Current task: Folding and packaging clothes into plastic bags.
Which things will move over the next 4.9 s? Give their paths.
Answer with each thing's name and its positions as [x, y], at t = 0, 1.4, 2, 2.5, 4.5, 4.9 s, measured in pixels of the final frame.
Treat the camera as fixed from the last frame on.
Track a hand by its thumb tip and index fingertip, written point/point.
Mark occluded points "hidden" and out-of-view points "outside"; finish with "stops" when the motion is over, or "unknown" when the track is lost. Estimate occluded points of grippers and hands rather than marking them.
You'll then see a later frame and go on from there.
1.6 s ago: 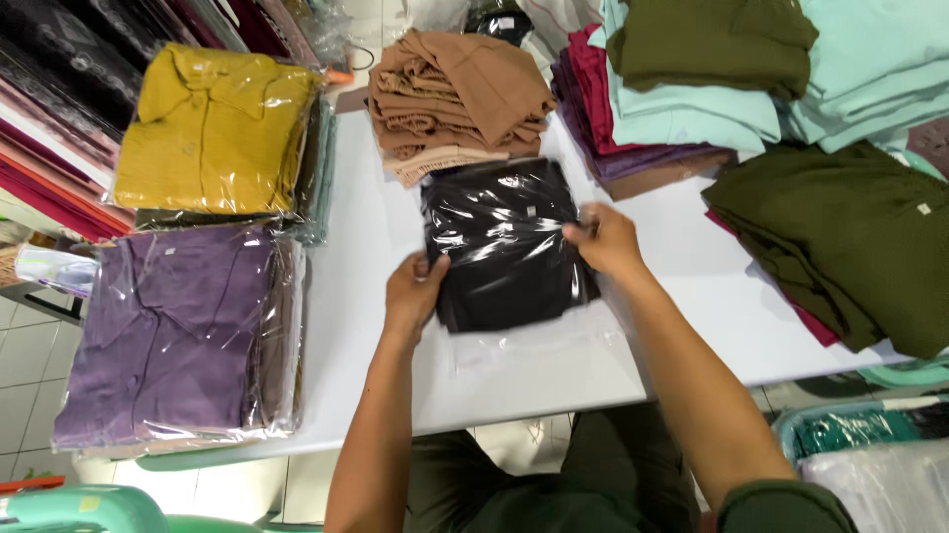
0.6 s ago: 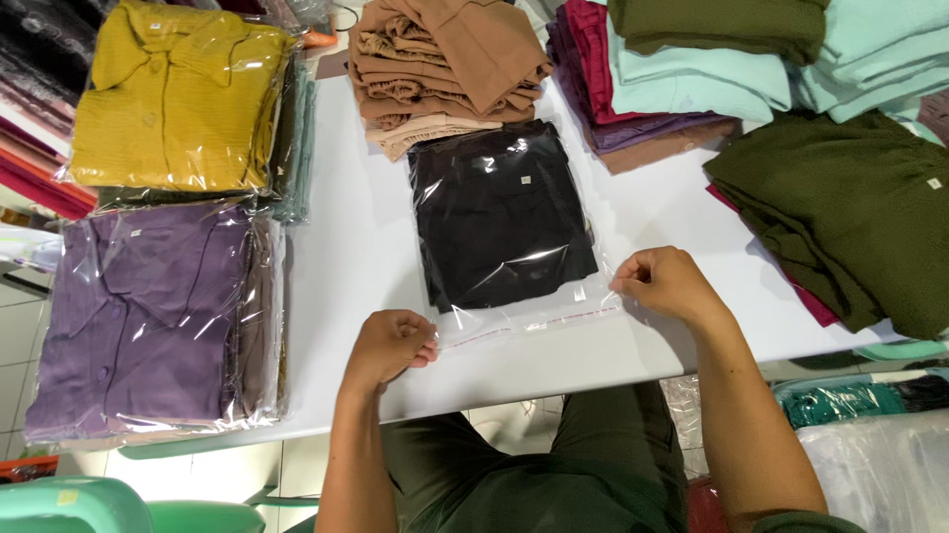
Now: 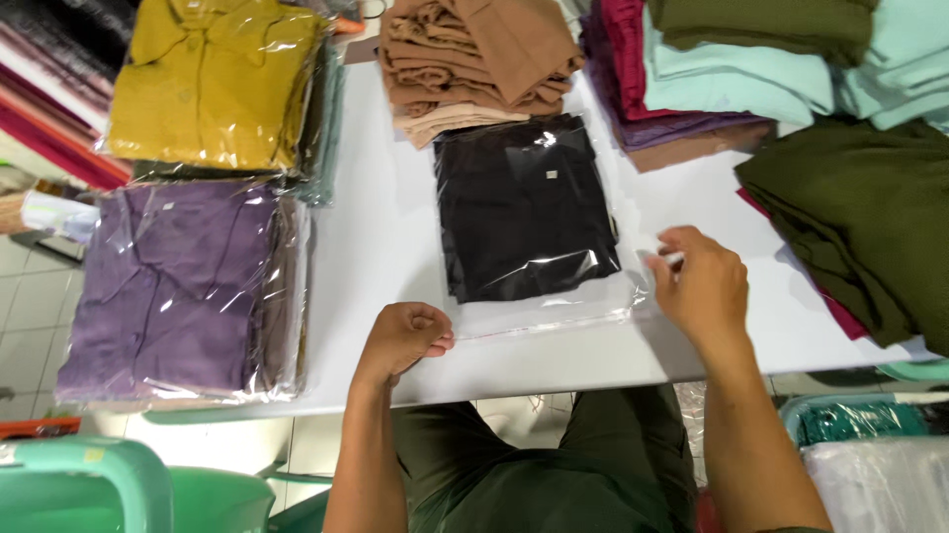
right hand: [649, 276]/[654, 259] [454, 346]/[459, 340] [511, 351]/[513, 353] [591, 338]/[590, 343] [842, 368]/[843, 363] [645, 288]/[636, 282]

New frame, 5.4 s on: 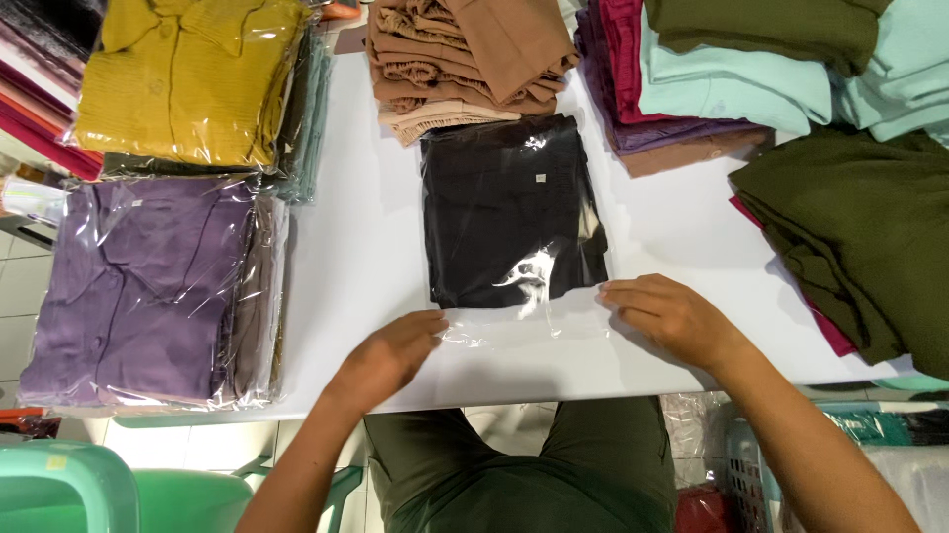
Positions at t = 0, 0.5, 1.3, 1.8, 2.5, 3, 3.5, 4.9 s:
black garment in clear plastic bag: [512, 216] [514, 212] [515, 216] [513, 216] [516, 209] [515, 219] [481, 208] [521, 246]
left hand: [436, 346]/[440, 344] [414, 292]/[424, 298] [421, 283]/[423, 287] [425, 281]/[419, 281] [476, 285]/[477, 283] [437, 279]/[445, 275] [369, 247]/[369, 237] [495, 211]/[490, 188]
right hand: [615, 318]/[622, 325] [628, 269]/[619, 274] [613, 274]/[622, 280] [615, 274]/[614, 275] [575, 290]/[581, 279] [544, 307]/[568, 265] [512, 225]/[504, 238] [513, 218]/[529, 181]

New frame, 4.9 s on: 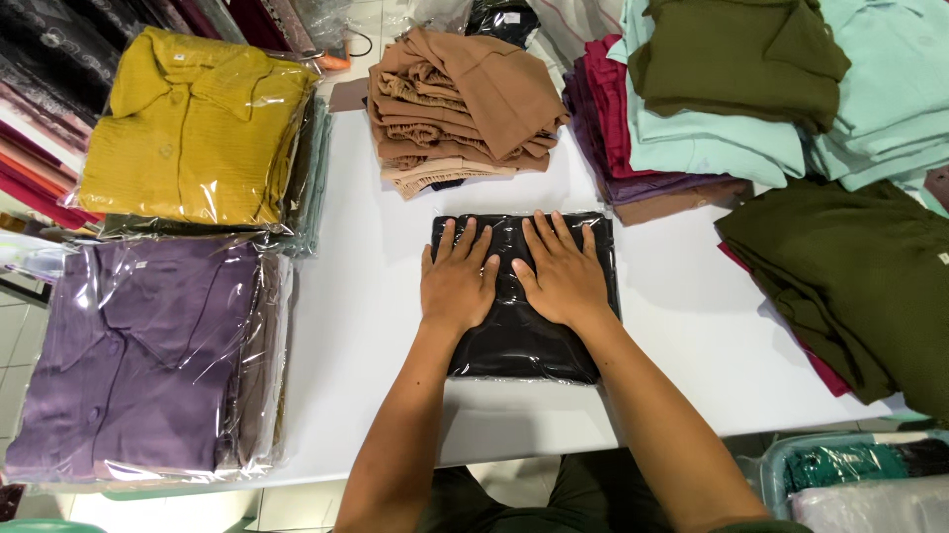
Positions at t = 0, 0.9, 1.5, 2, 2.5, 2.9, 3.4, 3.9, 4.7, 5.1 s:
black garment in clear plastic bag: [522, 296] [525, 290] [509, 322] [522, 331] [538, 339] [509, 332] [282, 270] [110, 372] [127, 365] [119, 365]
left hand: [496, 263]/[490, 240] [426, 237]/[421, 220] [450, 261]/[437, 266] [453, 262]/[447, 266] [431, 305]/[415, 341] [454, 342]/[418, 352] [218, 361]/[136, 358] [28, 468]/outside [193, 377]/[57, 356] [199, 376]/[62, 355]
right hand: [513, 269]/[526, 233] [528, 264]/[560, 236] [571, 257]/[595, 245] [566, 269]/[586, 271] [584, 297]/[587, 283] [542, 285]/[561, 275] [354, 200]/[375, 166] [126, 263]/[113, 236] [61, 326]/[43, 291] [65, 325]/[46, 291]

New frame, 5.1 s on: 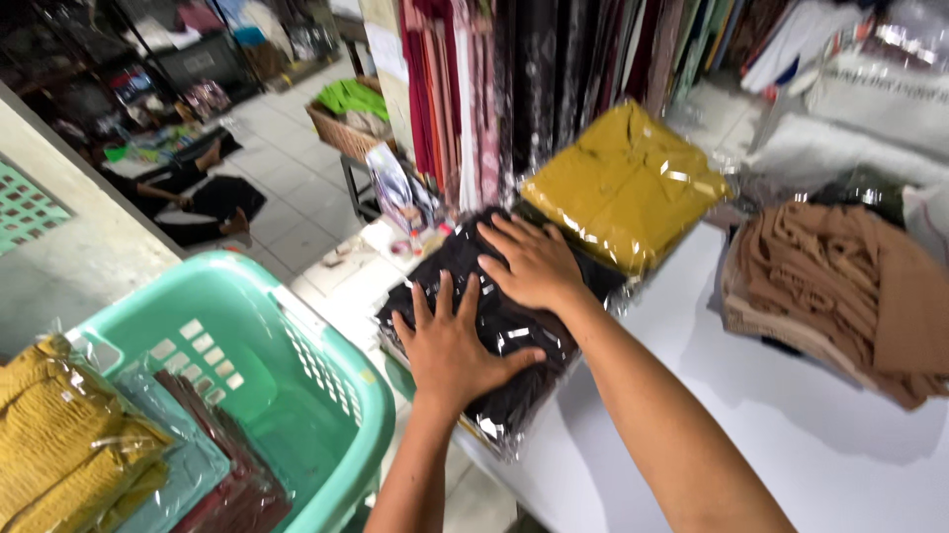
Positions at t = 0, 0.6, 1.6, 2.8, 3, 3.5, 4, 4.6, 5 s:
left hand: [546, 364]/[475, 284] [548, 367]/[476, 286] outside outside outside outside outside outside outside
right hand: [481, 264]/[478, 234] [484, 266]/[482, 237] outside outside outside outside outside outside outside

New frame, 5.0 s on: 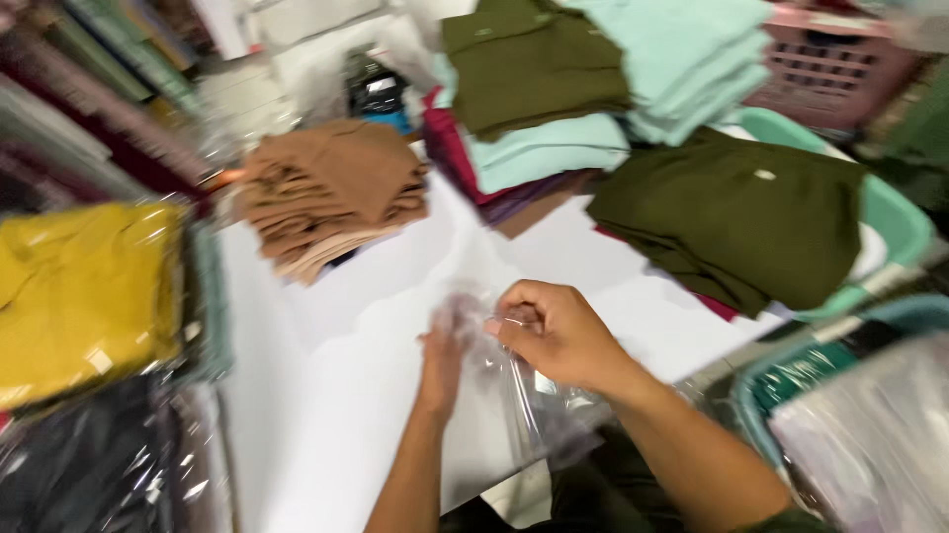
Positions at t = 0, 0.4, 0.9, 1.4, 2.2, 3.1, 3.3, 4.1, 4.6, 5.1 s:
clear plastic bag: [526, 378] [379, 383] [381, 389] [381, 374] [339, 447] stops
folded olive green shirt and pants set: [734, 219] [734, 219] [734, 219] [734, 219] [734, 219] [722, 211] [723, 209] [751, 188] [585, 247] [449, 284]
left hand: [429, 344]/[455, 306] [391, 388]/[398, 374] [350, 408]/[367, 405] [373, 400]/[334, 364] [605, 311]/[609, 280] [596, 276]/[592, 273] [595, 276]/[592, 275] [637, 262]/[646, 261] [485, 248]/[523, 261] [376, 274]/[367, 266]
right hand: [502, 334]/[503, 325] [428, 256]/[429, 253] [412, 341]/[411, 299] [417, 364]/[410, 317] [671, 264]/[702, 212] [680, 285]/[683, 216] [696, 256]/[691, 214] [785, 146]/[773, 146] [625, 151]/[629, 161] [511, 243]/[512, 241]

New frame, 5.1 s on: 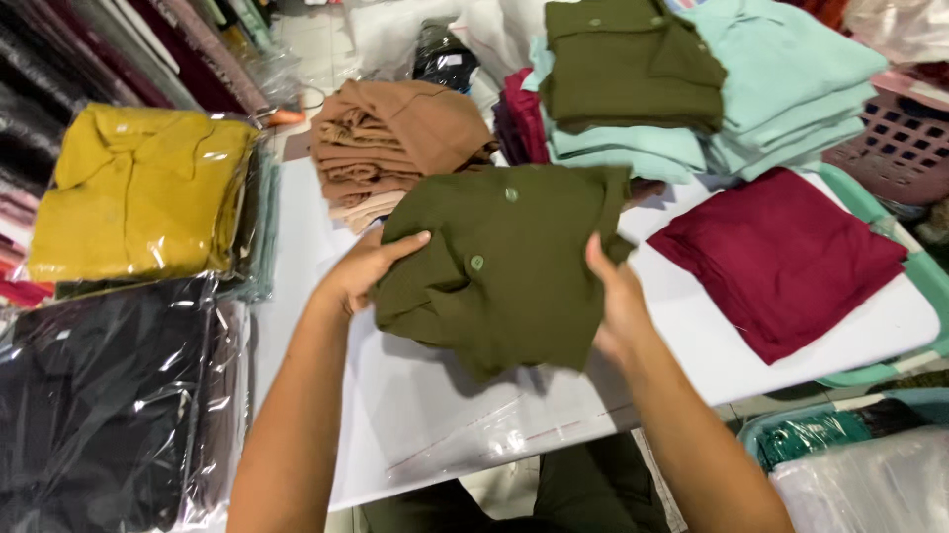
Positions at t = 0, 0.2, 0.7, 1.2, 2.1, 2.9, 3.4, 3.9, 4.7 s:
clear plastic bag: [474, 407] [474, 407] [474, 407] [474, 407] [474, 407] [474, 407] [423, 352] [421, 358] [414, 356]
folded olive green shirt and pants set: [501, 266] [480, 311] [471, 309] [478, 317] [451, 329] [492, 278] [499, 301] [515, 299] [514, 302]
left hand: [440, 241]/[425, 232] [425, 272]/[403, 256] [558, 393]/[525, 339] [511, 364]/[518, 338] [350, 302]/[359, 335] [433, 284]/[413, 270] [403, 351]/[382, 316] [434, 358]/[390, 345] [457, 343]/[441, 349]
right hand: [581, 239]/[574, 238] [537, 320]/[550, 303] [522, 244]/[517, 221] [449, 261]/[463, 247] [494, 304]/[528, 288] [537, 280]/[572, 239] [543, 305]/[577, 264] [553, 295]/[590, 258] [604, 323]/[616, 326]

